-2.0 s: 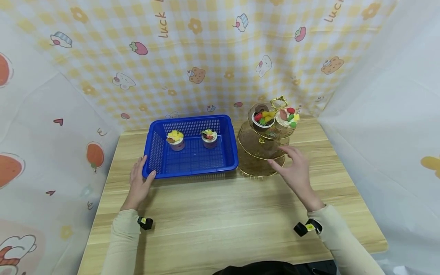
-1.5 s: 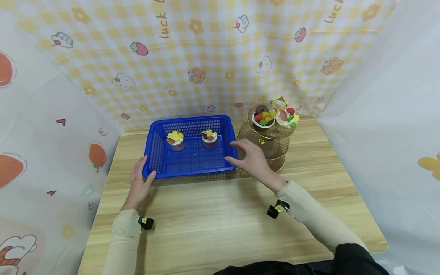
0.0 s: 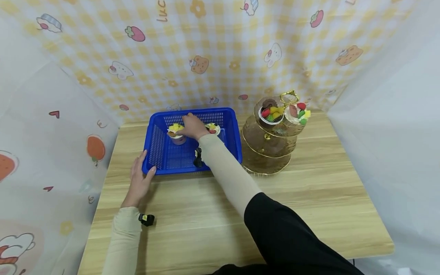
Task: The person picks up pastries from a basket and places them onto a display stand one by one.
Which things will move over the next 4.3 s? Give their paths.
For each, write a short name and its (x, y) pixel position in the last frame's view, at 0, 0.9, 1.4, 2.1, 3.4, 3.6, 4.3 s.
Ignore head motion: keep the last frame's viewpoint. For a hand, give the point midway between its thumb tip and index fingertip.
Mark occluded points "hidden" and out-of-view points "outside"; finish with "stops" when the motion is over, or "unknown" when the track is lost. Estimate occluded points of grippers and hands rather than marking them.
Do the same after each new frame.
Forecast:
cupcake with yellow fruit topping: (176, 133) (175, 132) (175, 132) (173, 125) (169, 113) (173, 115) (206, 129)
right hand: (176, 126) (175, 132) (174, 133) (171, 127) (167, 113) (171, 117) (204, 131)

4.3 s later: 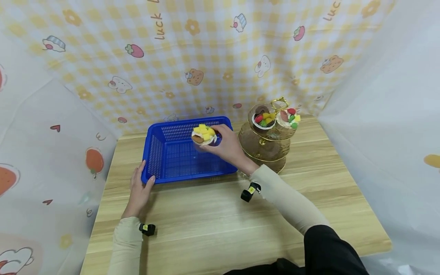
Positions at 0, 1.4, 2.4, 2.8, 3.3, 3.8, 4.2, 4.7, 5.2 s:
cupcake with yellow fruit topping: (203, 136) (254, 141) (251, 137) (251, 135) (253, 140) stops
right hand: (201, 137) (253, 143) (252, 133) (251, 133) (250, 141) (255, 141) (255, 145) (256, 155) (227, 157)

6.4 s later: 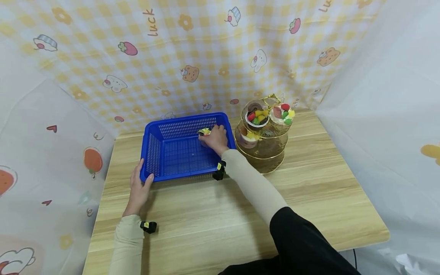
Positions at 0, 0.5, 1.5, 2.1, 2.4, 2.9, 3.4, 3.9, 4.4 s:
white cream cupcake with mixed fruit and chocolate: (205, 134) (205, 135) (197, 130) (194, 129) (201, 138) (223, 153) (254, 154) (276, 148) (276, 143)
right hand: (204, 132) (205, 137) (195, 131) (191, 129) (198, 139) (221, 154) (252, 155) (275, 149) (275, 142)

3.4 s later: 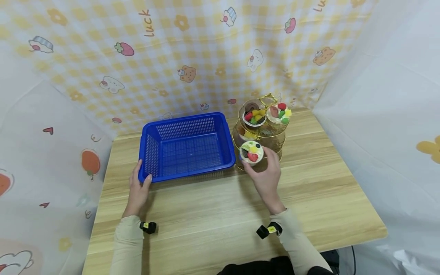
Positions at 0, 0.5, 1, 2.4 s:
white cream cupcake with mixed fruit and chocolate: (252, 154) (273, 147) (273, 142) (270, 142)
right hand: (249, 154) (272, 148) (272, 141) (269, 140)

